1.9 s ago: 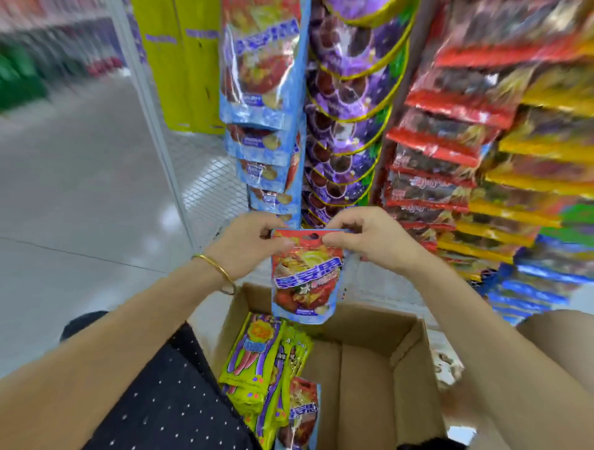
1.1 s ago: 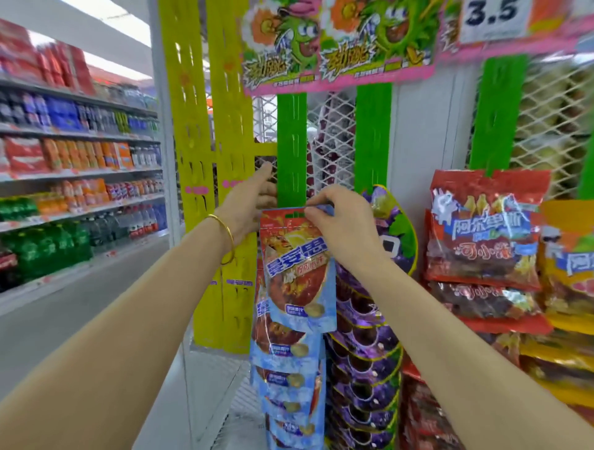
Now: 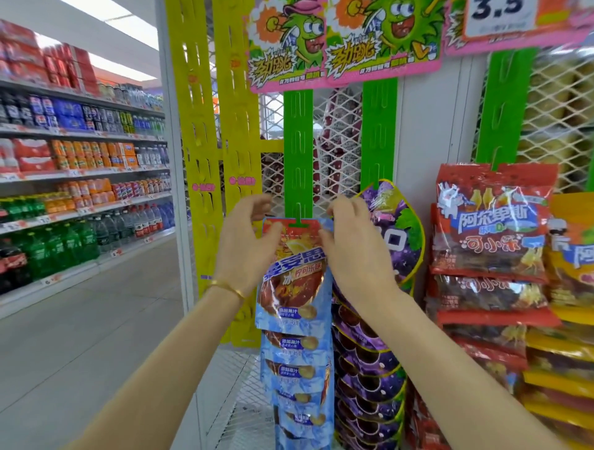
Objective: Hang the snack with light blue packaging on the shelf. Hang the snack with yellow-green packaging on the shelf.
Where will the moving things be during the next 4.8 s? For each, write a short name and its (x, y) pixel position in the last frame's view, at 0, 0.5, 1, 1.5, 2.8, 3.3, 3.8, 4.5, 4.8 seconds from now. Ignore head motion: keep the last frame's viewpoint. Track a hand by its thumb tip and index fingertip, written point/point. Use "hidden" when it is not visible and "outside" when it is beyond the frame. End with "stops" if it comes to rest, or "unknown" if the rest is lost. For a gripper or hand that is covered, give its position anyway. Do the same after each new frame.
light blue and red candy pouch: outside outside outside outside (309, 234) (297, 223) (294, 241) stops
left hand: (280, 218)/(273, 195) outside outside outside (277, 132)/(293, 153) (294, 158)/(292, 159) (289, 158)/(288, 157) (268, 219)/(266, 192) (270, 432)/(279, 418)
right hand: (325, 224)/(328, 212) outside outside outside (315, 166)/(321, 165) (308, 156)/(316, 157) (307, 180)/(317, 181) (335, 201)/(338, 187) (320, 432)/(314, 425)

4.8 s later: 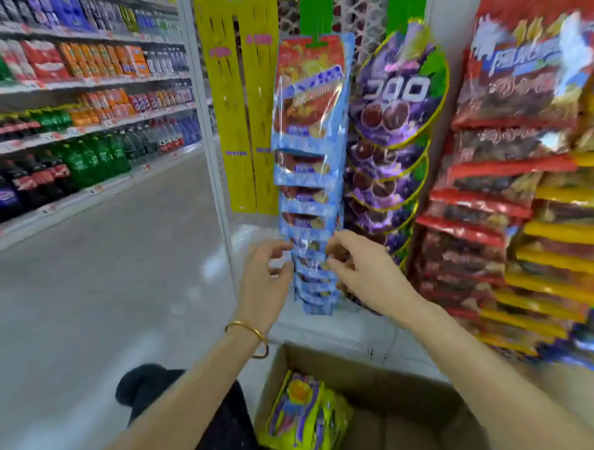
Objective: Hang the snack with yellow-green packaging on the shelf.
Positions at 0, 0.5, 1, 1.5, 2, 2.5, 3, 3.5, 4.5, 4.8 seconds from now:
yellow-green candy stick packet: (294, 408) (294, 408) (294, 411) (293, 411) (308, 382) (278, 328) (252, 254) (256, 252) (244, 245) (246, 248)
left hand: (289, 260)/(297, 246) (293, 321)/(301, 320) (268, 322)/(276, 320) (262, 325)/(268, 324) (279, 342)/(268, 347) (271, 302)/(272, 298) (229, 181)/(236, 181) (266, 172)/(259, 178) (245, 176)/(247, 185) (241, 179)/(245, 184)
right hand: (330, 259)/(326, 253) (316, 400)/(322, 402) (312, 410)/(317, 410) (308, 413)/(313, 412) (324, 387)/(324, 381) (297, 331)/(298, 312) (255, 204)/(249, 199) (262, 204)/(257, 199) (253, 185)/(248, 179) (254, 183)/(250, 177)

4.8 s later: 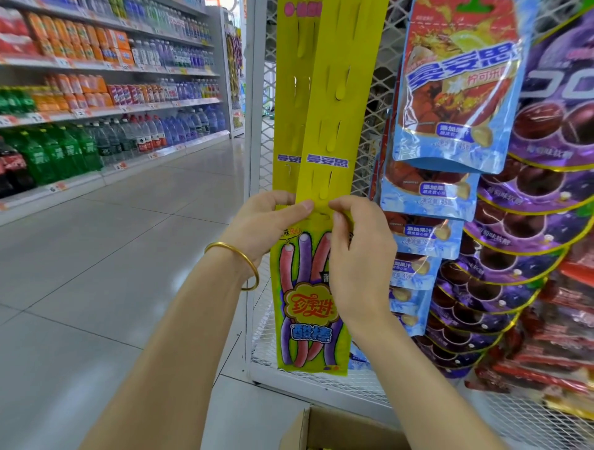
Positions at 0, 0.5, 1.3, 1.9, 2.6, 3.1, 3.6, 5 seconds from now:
yellow-green candy stick packet: (311, 299) (318, 299) (310, 301) (324, 285) stops
yellow-green candy stick packet: outside outside outside outside outside outside (361, 431) (329, 255)
left hand: (314, 202)/(318, 210) (312, 205)/(329, 210) (304, 212)/(317, 213) (288, 308)/(286, 291) (315, 357)/(316, 345) (329, 370)/(325, 356) (334, 373)/(327, 378) (323, 154)/(319, 166)
right hand: (339, 210)/(331, 200) (337, 211)/(331, 202) (335, 260)/(336, 224) (367, 403)/(357, 384) outside outside (375, 402)/(378, 377) (358, 180)/(343, 163)

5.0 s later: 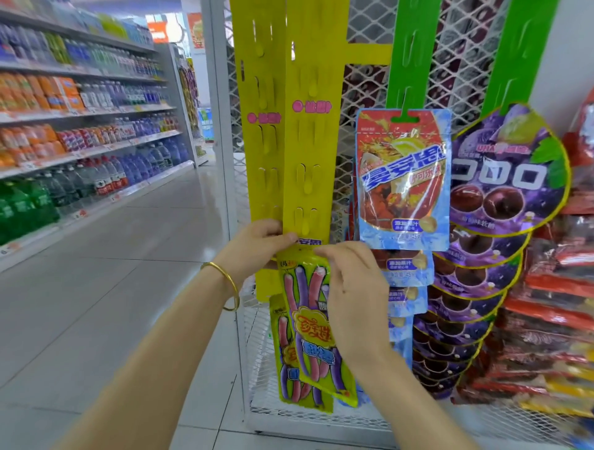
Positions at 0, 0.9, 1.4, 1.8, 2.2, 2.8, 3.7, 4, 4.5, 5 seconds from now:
yellow-green candy stick packet: (316, 325) (302, 326) (298, 321) (296, 313) (298, 311) (312, 329) stops
left hand: (297, 232)/(295, 244) (291, 250)/(296, 244) (289, 248)/(298, 244) (288, 242)/(299, 244) (290, 241)/(295, 237) (318, 394)/(326, 384) (319, 410)/(324, 400) (319, 410)/(324, 400) (321, 413)/(326, 404) (331, 444)/(324, 447)
right hand: (332, 262)/(317, 245) (322, 260)/(311, 240) (314, 274)/(323, 245) unknown

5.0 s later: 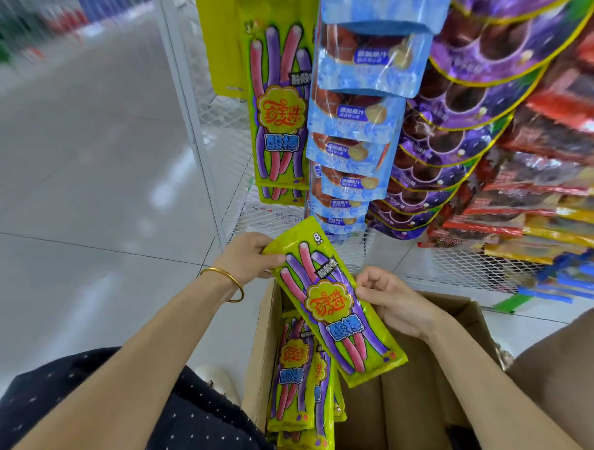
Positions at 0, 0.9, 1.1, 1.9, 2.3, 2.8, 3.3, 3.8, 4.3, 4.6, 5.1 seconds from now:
yellow-green candy stick packet: (332, 302) (283, 25) (273, 40) (242, 30) (245, 31) (249, 41) (251, 25) (255, 47) (259, 61) (255, 65) (257, 54)
left hand: (289, 256)/(282, 259) outside outside outside outside outside outside outside outside outside outside
right hand: (356, 292)/(357, 289) outside outside outside outside outside outside outside outside outside outside

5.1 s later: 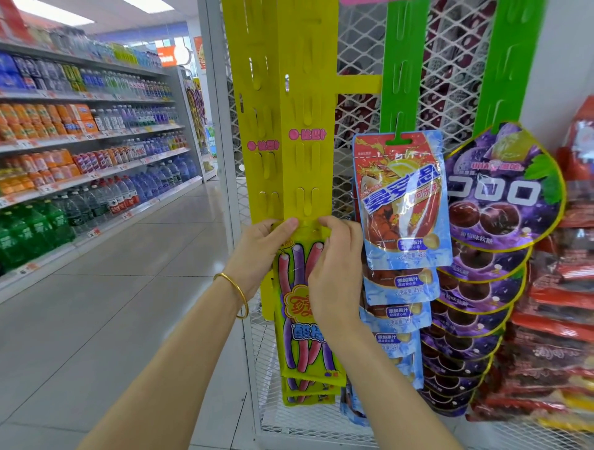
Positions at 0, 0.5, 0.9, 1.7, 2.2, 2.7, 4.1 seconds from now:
yellow-green candy stick packet: (306, 304) (311, 314) (307, 307) (317, 346) stops
yellow-green candy stick packet: hidden hidden hidden outside outside outside (332, 268)
left hand: (300, 218)/(306, 231) (295, 233)/(305, 231) (292, 235)/(301, 232) (329, 424)/(342, 415) (319, 436)/(328, 424) (344, 449)/(339, 442) (306, 158)/(294, 179)
right hand: (326, 236)/(321, 214) (325, 246)/(320, 226) (315, 268)/(324, 234) outside outside outside (329, 193)/(329, 176)

